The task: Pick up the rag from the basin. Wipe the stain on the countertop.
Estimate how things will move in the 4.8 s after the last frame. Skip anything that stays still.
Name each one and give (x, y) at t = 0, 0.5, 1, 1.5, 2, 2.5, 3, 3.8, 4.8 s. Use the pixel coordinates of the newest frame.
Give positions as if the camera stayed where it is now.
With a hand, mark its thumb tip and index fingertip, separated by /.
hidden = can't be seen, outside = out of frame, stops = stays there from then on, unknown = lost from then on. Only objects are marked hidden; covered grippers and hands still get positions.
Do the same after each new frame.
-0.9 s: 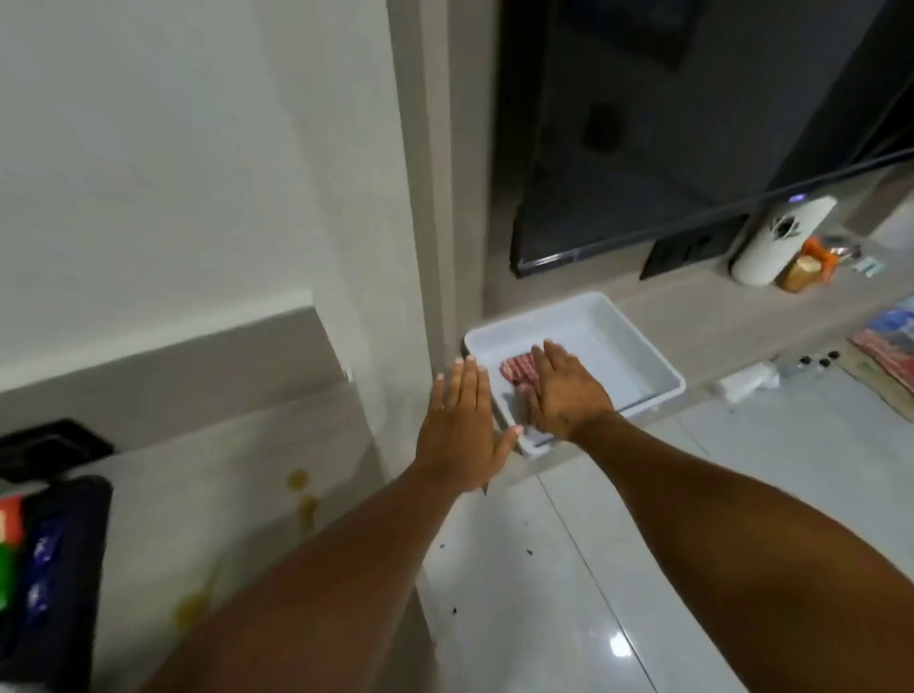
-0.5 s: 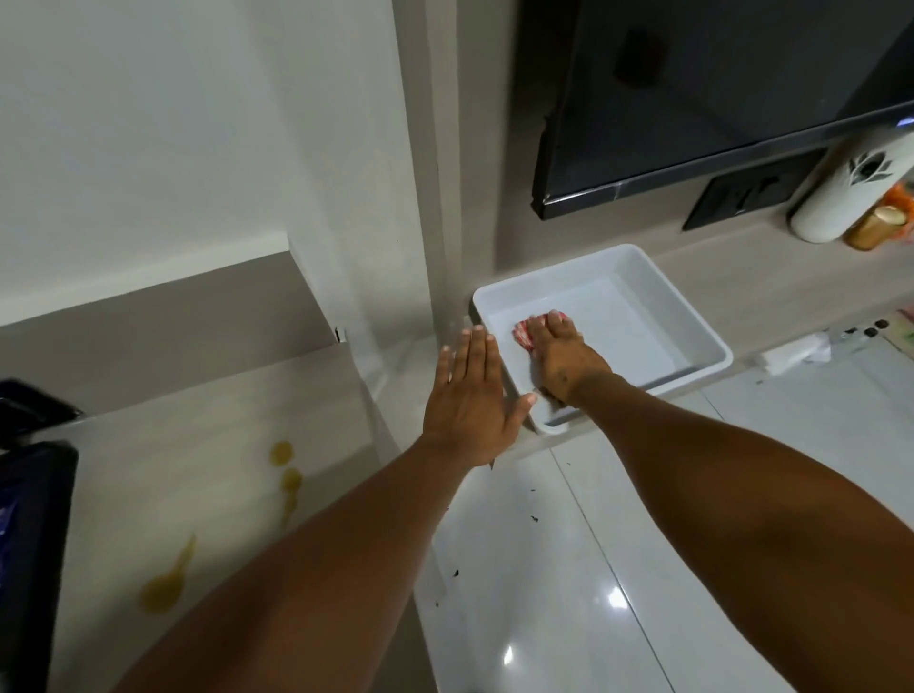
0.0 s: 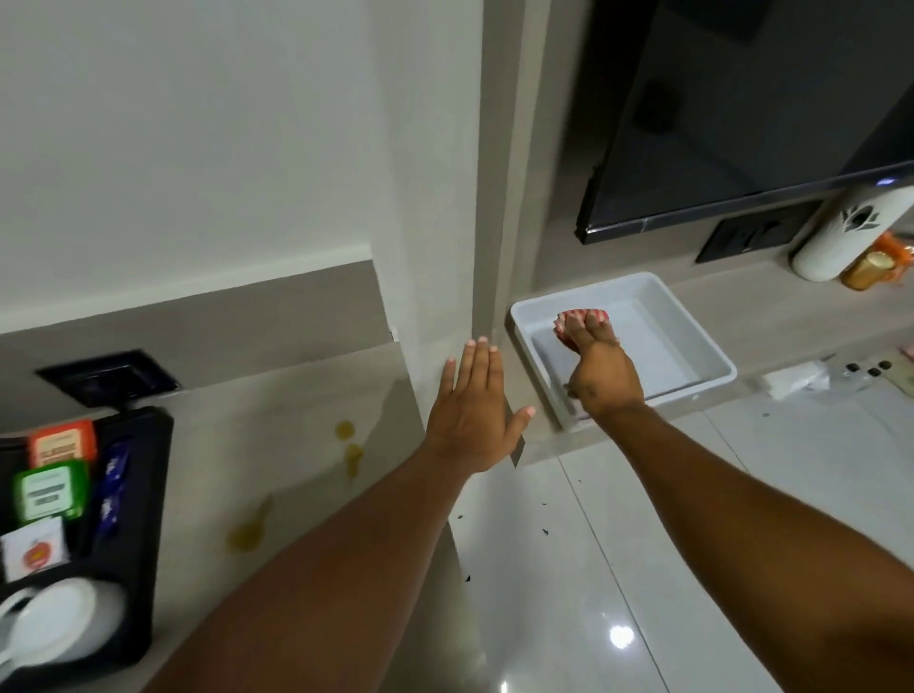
red and white checked rag: (583, 329) (414, 560) (395, 637) (378, 473) (317, 432) (238, 449) (215, 479) (335, 575) (316, 625)
left hand: (529, 405)/(492, 347) (317, 667)/(275, 581) outside/(204, 608) (254, 692)/(209, 604) (260, 692)/(210, 605) outside/(206, 607) (261, 692)/(203, 607) outside/(189, 628) outside/(195, 624)
right hand: (570, 379)/(567, 314) (386, 643)/(399, 542) (352, 637)/(372, 580) (348, 489)/(368, 449) (268, 458)/(299, 413) (192, 486)/(208, 442) (174, 515)/(181, 476) (314, 624)/(315, 566) (271, 671)/(289, 597)

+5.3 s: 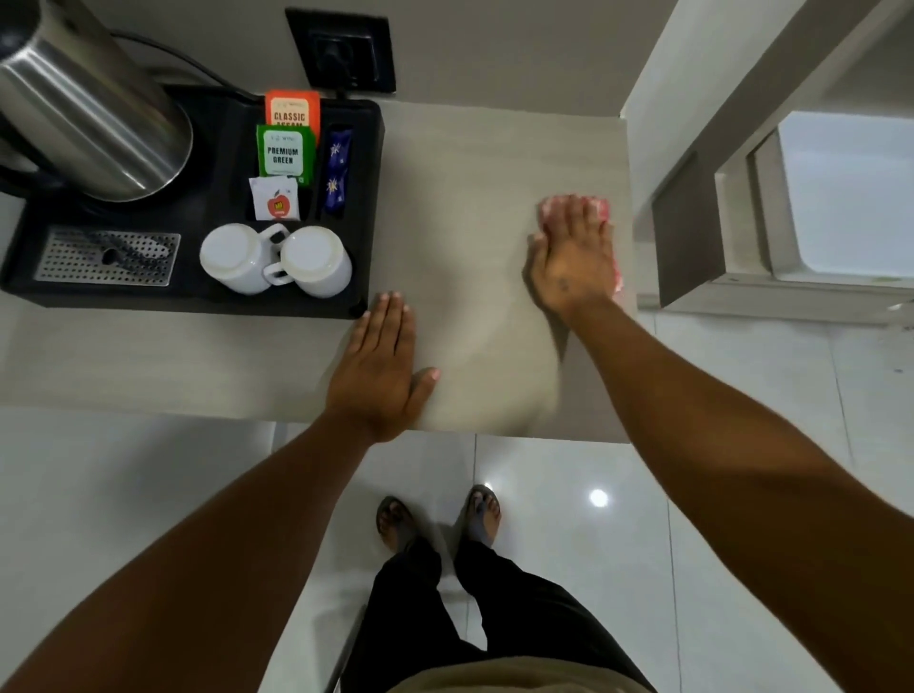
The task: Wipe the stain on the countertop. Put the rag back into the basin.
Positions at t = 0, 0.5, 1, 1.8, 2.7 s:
red and white checked rag: (578, 233) (592, 167) (493, 244) (624, 351) (872, 181)
left hand: (432, 366)/(405, 307) (434, 365)/(403, 305) (434, 367)/(403, 307) (428, 365)/(402, 311) (759, 220)/(749, 160)
right hand: (541, 237)/(561, 203) (560, 166)/(581, 143) (462, 268)/(464, 232) (603, 366)/(612, 324) (858, 192)/(888, 127)

